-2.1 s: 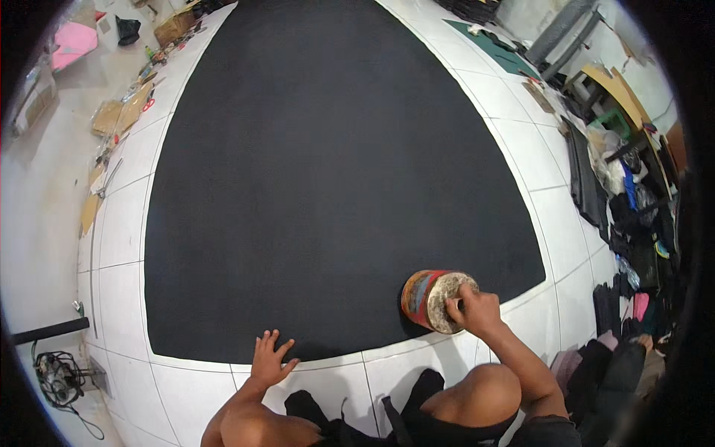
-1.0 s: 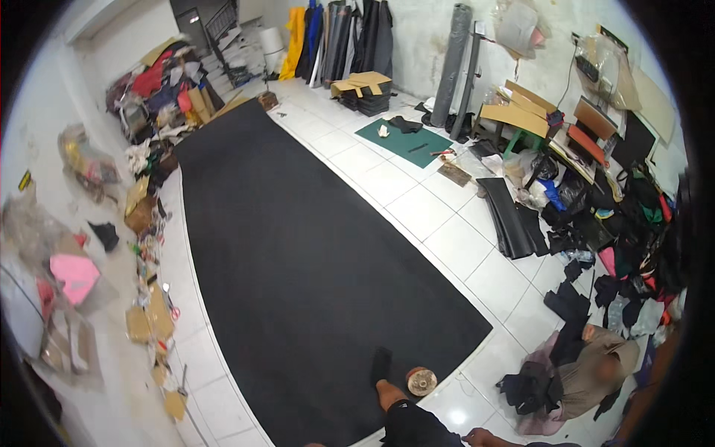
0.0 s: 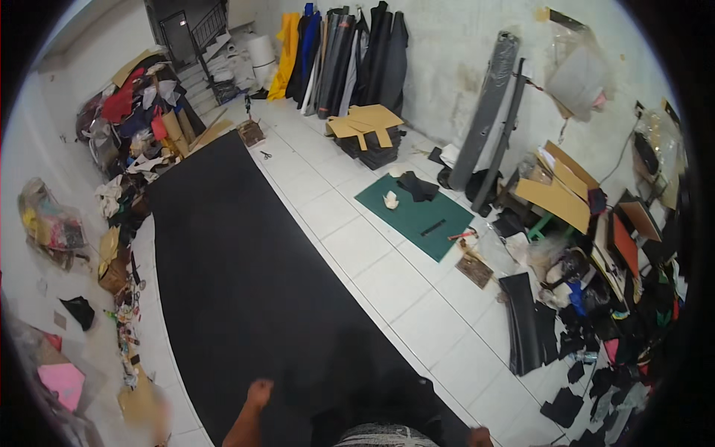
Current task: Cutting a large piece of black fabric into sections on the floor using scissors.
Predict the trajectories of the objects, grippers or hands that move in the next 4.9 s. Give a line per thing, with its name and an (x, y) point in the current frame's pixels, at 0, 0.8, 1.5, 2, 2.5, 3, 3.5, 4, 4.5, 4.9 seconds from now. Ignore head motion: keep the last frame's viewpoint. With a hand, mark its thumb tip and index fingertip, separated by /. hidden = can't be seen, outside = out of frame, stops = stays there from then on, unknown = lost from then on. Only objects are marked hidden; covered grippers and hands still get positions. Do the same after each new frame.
large black fabric sheet: (251, 302) (251, 302) (251, 302) (251, 302) (251, 302) (251, 302) (218, 189) (215, 198) (221, 199) (226, 200)
left hand: (268, 382)/(271, 391) (315, 67)/(331, 60) (289, 208)/(290, 214) (266, 159)/(268, 166) (270, 128)/(270, 132) (275, 136)/(273, 140) (263, 185)/(256, 188) stops
right hand: (462, 423)/(465, 423) (425, 162)/(427, 166) (364, 143)/(369, 146) (277, 123)/(278, 124) (260, 117)/(260, 120) (251, 137)/(253, 138) (232, 150)/(236, 151) (230, 163)/(234, 165) (236, 159)/(239, 159) (239, 161)/(241, 159)

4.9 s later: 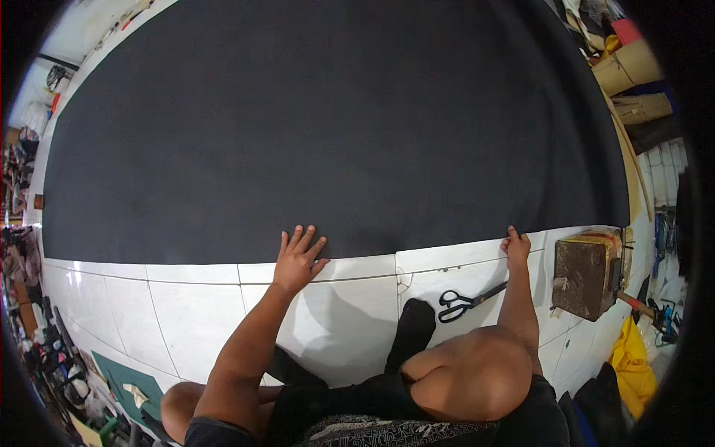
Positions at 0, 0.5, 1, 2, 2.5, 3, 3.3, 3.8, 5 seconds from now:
large black fabric sheet: (318, 123) (307, 123) (285, 125) (155, 146) (161, 145) (257, 112) (355, 83) (355, 83) (369, 109)
black-handled scissors: (470, 302) (470, 302) (470, 302) (470, 302) (470, 302) (470, 302) (470, 302) (485, 288) (412, 299)
left hand: (326, 261)/(323, 240) (328, 260)/(325, 237) (289, 261)/(283, 242) (243, 238)/(232, 261) (235, 252)/(236, 256) (218, 265)/(225, 269) (281, 237)/(268, 218) (381, 256)/(386, 240) (383, 255)/(386, 245)
right hand: (510, 226)/(513, 236) (483, 215)/(468, 213) (426, 231)/(430, 240) (435, 240)/(445, 253) (402, 248)/(398, 241) (481, 332)/(489, 313) (439, 360)/(442, 355) (455, 300)/(469, 304) (423, 345)/(432, 343)

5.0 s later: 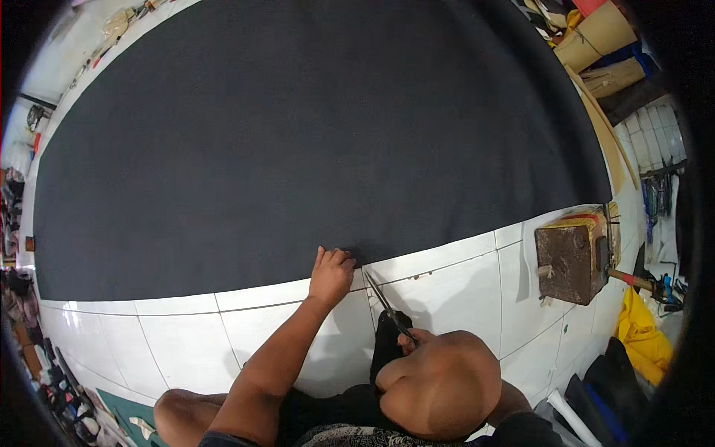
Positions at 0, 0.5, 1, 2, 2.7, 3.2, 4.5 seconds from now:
large black fabric sheet: (302, 134) (304, 137) (308, 131) (231, 132) (159, 169) stops
black-handled scissors: (389, 310) (375, 303) (368, 300) (362, 278) (371, 265) stops
left hand: (351, 271)/(353, 261) (352, 271)/(351, 263) (350, 269)/(350, 266) (347, 267)/(351, 262) (358, 273)/(361, 259) (360, 286)/(358, 262) (362, 289)/(359, 265)
right hand: (407, 354)/(416, 350) (372, 324)/(377, 333) (363, 322)/(372, 333) (361, 303)/(368, 312) (372, 281)/(375, 292) (372, 281)/(372, 291) (370, 271)/(371, 283)

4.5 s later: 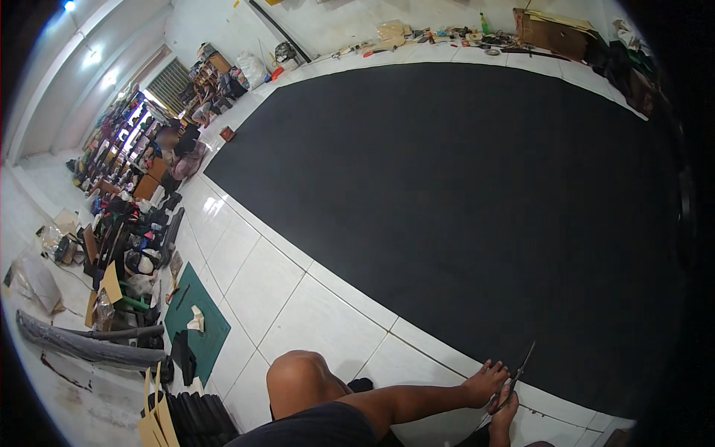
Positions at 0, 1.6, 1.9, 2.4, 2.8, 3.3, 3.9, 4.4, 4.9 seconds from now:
black-handled scissors: (515, 378) (517, 370) (489, 384) (489, 384) (489, 384) (504, 374) stops
left hand: (494, 393)/(506, 374) (490, 355)/(492, 344) (472, 235)/(441, 196) (505, 274)/(504, 207) (507, 328)/(498, 300) (487, 378)/(500, 350) (487, 378)/(501, 351) (484, 374)/(499, 352) (480, 369)/(497, 352)
right hand: (509, 384)/(501, 394) (503, 390)/(511, 394) (645, 354)/(665, 312) (632, 379)/(653, 266) (536, 357)/(541, 351) (493, 392)/(506, 391) (492, 385)/(506, 391) (490, 387)/(505, 392) (502, 387)/(502, 388)

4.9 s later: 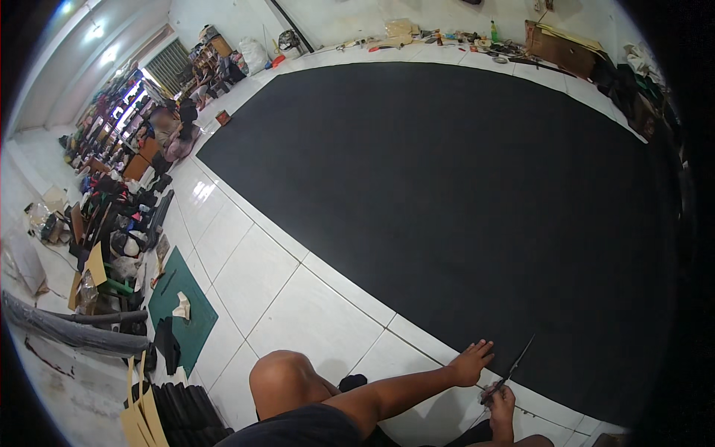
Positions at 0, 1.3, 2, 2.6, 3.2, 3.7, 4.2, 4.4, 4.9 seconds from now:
black-handled scissors: (508, 372) (515, 376) (517, 372) (528, 361) (540, 360) (537, 358) (525, 367) (526, 363) (538, 358)
left hand: (473, 370)/(490, 353) (472, 374)/(490, 354) (472, 374)/(492, 354) (464, 371)/(481, 352) (471, 382)/(493, 363) (478, 383)/(498, 366) stops
right hand: (493, 389)/(493, 389) (506, 379)/(500, 389) (506, 376)/(500, 386) (494, 374)/(489, 382) (499, 371)/(493, 384) (510, 375)/(505, 384) (513, 372)/(505, 380) (513, 371)/(506, 380) (522, 368)/(510, 375)

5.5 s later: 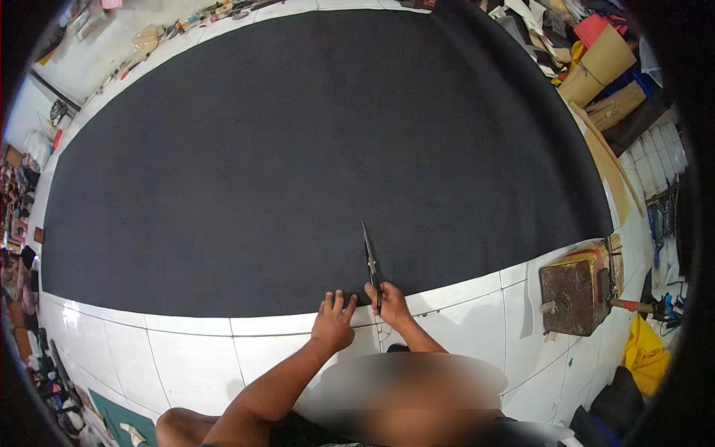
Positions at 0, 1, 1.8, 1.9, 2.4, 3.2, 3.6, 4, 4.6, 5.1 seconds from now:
black-handled scissors: (373, 270) (367, 243) (348, 153) (343, 139) (341, 124) (331, 86) (324, 61) (322, 64) (321, 41) (319, 32)
left hand: (348, 325)/(353, 296) (366, 332)/(371, 300) (364, 338)/(374, 310) (363, 338)/(372, 310) (336, 186)/(322, 166) (336, 192)/(320, 177) (336, 198)/(320, 186) (305, 72)/(294, 65) (310, 79)/(296, 72) (313, 90)/(298, 84)
right hand: (366, 286)/(377, 298) (359, 257)/(367, 271) (340, 159)/(351, 182) (335, 145)/(344, 164) (332, 129)/(339, 148) (324, 89)/(333, 106) (317, 63)/(325, 78) (316, 68)/(324, 80) (316, 43)/(322, 56) (313, 33)/(318, 43)

